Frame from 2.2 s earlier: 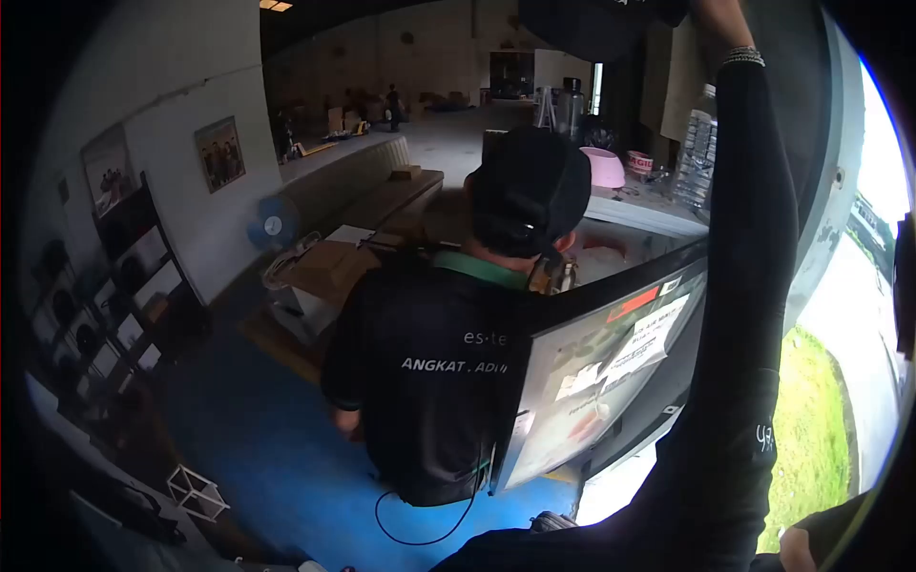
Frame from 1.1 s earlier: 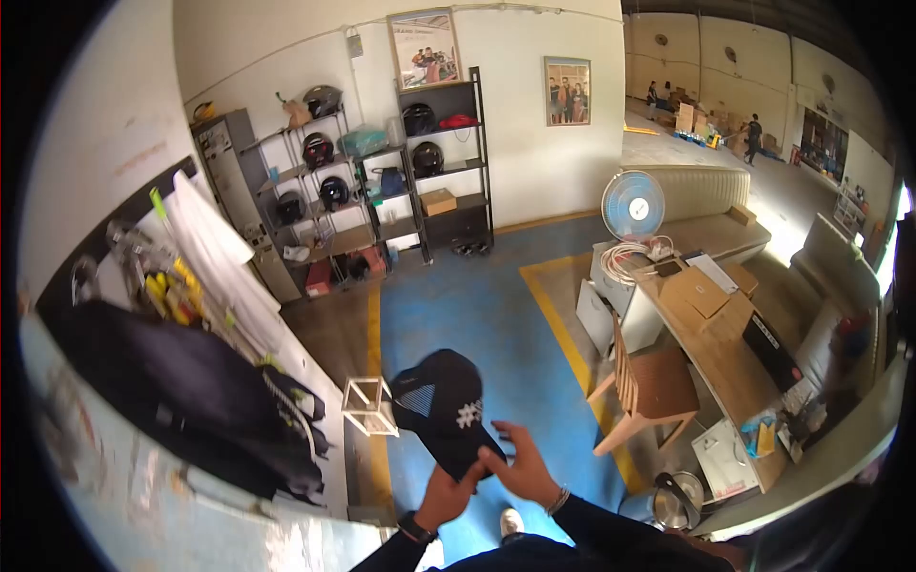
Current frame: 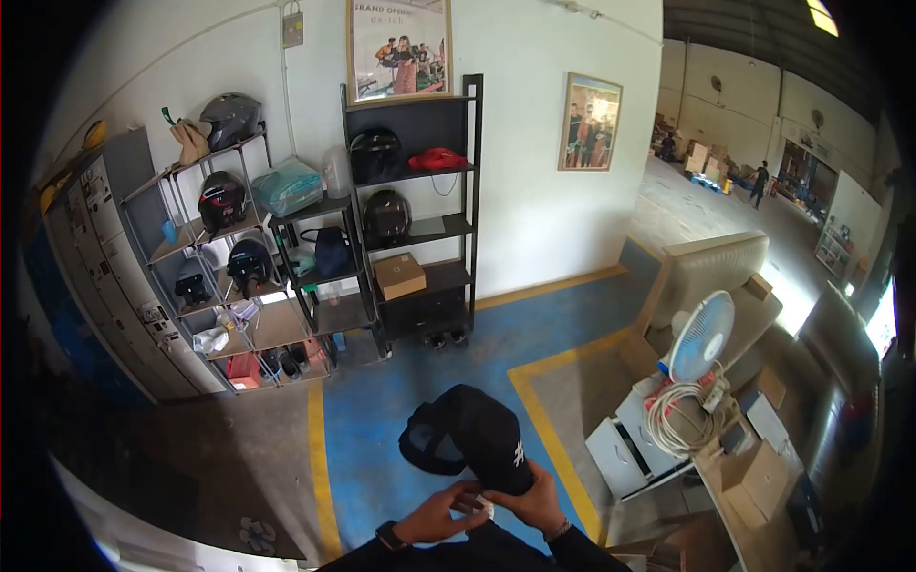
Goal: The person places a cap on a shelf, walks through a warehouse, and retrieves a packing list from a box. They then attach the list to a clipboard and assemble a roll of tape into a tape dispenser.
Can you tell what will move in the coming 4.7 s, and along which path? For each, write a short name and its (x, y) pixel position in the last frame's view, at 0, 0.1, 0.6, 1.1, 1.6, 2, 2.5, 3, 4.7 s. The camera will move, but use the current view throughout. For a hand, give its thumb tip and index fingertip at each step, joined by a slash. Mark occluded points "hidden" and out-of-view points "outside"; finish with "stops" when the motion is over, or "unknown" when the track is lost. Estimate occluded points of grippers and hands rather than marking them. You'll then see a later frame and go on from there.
black cap with white logo: (469, 435) (469, 390) (476, 242) (450, 140) (425, 167) (434, 142) (418, 162) (429, 152) hidden
left hand: (486, 518)/(485, 491) (474, 470)/(473, 450) (422, 339)/(421, 338) (399, 253)/(398, 253) (422, 236)/(416, 239) (431, 176)/(430, 174) (420, 206)/(420, 203) (441, 214)/(446, 214) (594, 209)/(591, 211)
right hand: (486, 495)/(504, 469) (487, 443)/(502, 423) (470, 284)/(482, 277) (453, 169)/(467, 154) (437, 166)/(430, 151) (452, 142)/(447, 139) (422, 154)/(423, 153) (472, 179)/(478, 175) (660, 227)/(663, 230)

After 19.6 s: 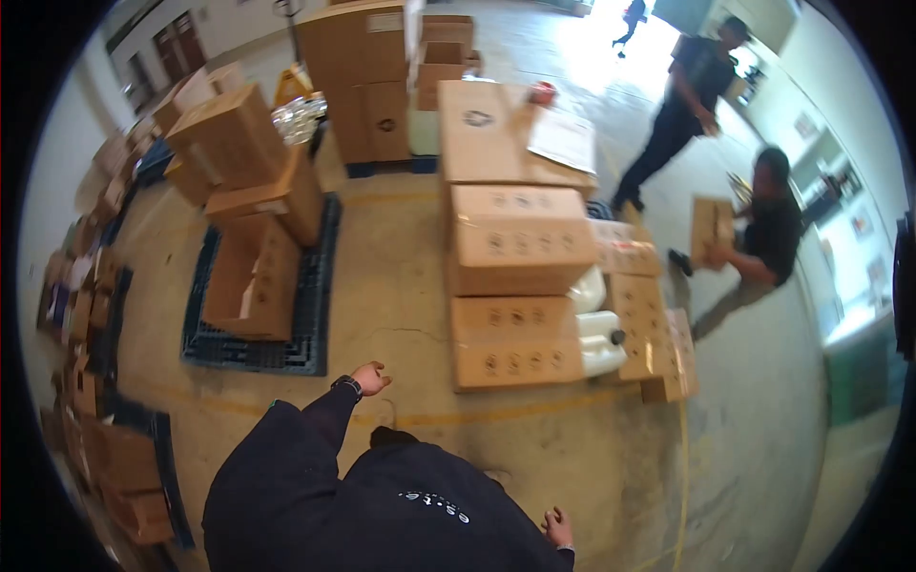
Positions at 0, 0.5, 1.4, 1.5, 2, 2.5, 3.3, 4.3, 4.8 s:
left hand: (391, 380)/(381, 367) (568, 392)/(561, 361) (714, 348)/(703, 347) (719, 359)/(708, 360) (795, 319)/(788, 315) (782, 260)/(774, 259) (782, 194)/(781, 199) (702, 100)/(701, 100) (661, 57)/(659, 57)
right hand: (547, 514)/(556, 510) (639, 557)/(641, 555) (750, 478)/(747, 480) (767, 462)/(764, 463) (800, 364)/(798, 363) (812, 299)/(806, 305) (791, 197)/(785, 198) (714, 109)/(711, 109) (679, 77)/(678, 79)

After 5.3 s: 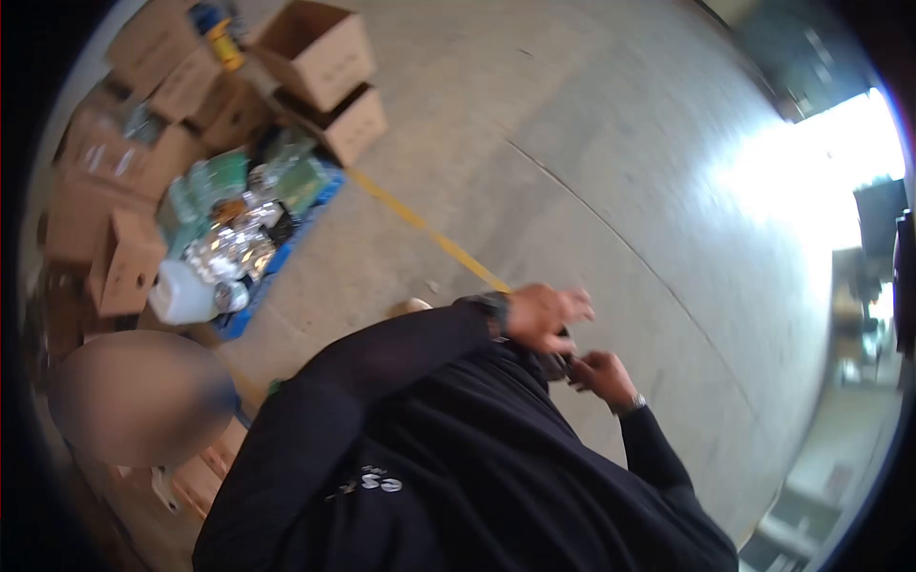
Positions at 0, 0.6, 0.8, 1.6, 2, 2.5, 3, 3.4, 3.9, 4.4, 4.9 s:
red pen: hidden hidden hidden (344, 83) hidden hidden hidden hidden hidden (58, 281) hidden
white printed packing list: hidden hidden hidden hidden (120, 231) (120, 231) (143, 244) (156, 245) (156, 246) (85, 200) (214, 52)
left hand: (569, 342)/(581, 316) (448, 146)/(453, 138) (422, 102)/(427, 96) (348, 80)/(346, 89) (286, 97)/(284, 108) (248, 317)/(246, 321) (265, 331)/(277, 322) (261, 336)/(277, 341) (236, 346)/(243, 348) (61, 279)/(57, 275) unknown
right hand: (574, 366)/(575, 370) (460, 120)/(474, 115) (413, 72)/(427, 66) (361, 65)/(367, 64) (320, 64)/(323, 62) (154, 118)/(148, 121) (132, 235)/(134, 229) (145, 235)/(145, 228) (145, 233)/(144, 229) (86, 180)/(87, 176) (209, 30)/(217, 25)

